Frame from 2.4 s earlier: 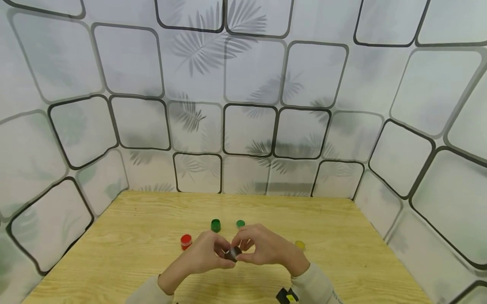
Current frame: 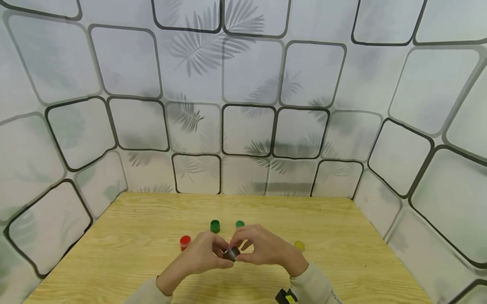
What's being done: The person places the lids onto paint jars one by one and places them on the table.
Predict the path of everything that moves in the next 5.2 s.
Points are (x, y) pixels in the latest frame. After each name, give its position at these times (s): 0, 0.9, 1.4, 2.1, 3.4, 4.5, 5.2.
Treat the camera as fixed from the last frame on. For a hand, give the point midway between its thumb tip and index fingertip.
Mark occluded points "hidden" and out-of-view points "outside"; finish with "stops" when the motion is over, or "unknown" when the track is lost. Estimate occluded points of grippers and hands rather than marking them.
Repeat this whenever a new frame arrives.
brown paint jar: (229, 255) (229, 255) (229, 255) (228, 254) (229, 255) (229, 259) (225, 265)
brown paint jar lid: (234, 252) (234, 252) (234, 252) (234, 252) (234, 252) (233, 259) (226, 260)
left hand: (234, 260) (234, 260) (234, 260) (234, 259) (235, 259) (232, 264) (224, 268)
right hand: (232, 255) (230, 253) (232, 255) (230, 253) (231, 254) (239, 245) (243, 241)

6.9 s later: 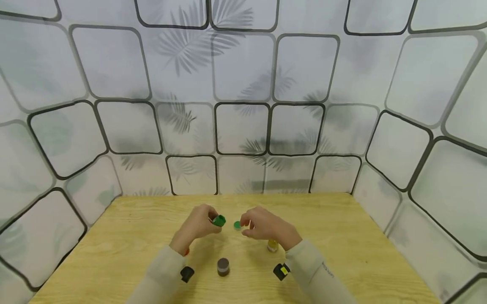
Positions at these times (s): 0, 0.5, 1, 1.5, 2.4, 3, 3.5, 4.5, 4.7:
green paint jar: (218, 221) (217, 228) (216, 235) (214, 235) (219, 238) (223, 241) (224, 242) (225, 247) (226, 248)
green paint jar lid: (237, 225) (237, 225) (236, 225) (236, 228) (248, 232) (242, 236) (239, 238) (234, 243) (233, 243)
left hand: (220, 225) (222, 232) (221, 238) (219, 238) (223, 241) (228, 244) (229, 246) (232, 250) (234, 250)
right hand: (241, 231) (240, 226) (234, 227) (235, 231) (242, 234) (237, 238) (234, 243) (231, 245) (230, 246)

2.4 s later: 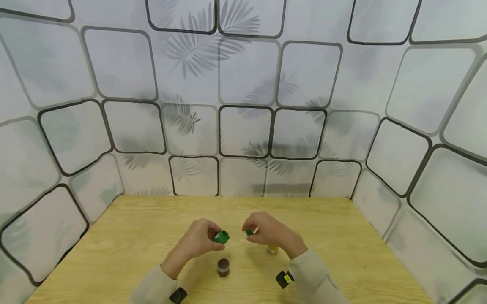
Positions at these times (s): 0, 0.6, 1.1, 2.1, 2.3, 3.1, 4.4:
green paint jar: (221, 237) (226, 240) (227, 241) (229, 246) stops
green paint jar lid: (250, 232) (245, 236) (242, 238) (237, 242) stops
left hand: (225, 241) (230, 244) (231, 246) (234, 250) stops
right hand: (244, 234) (239, 239) (236, 243) (233, 245) stops

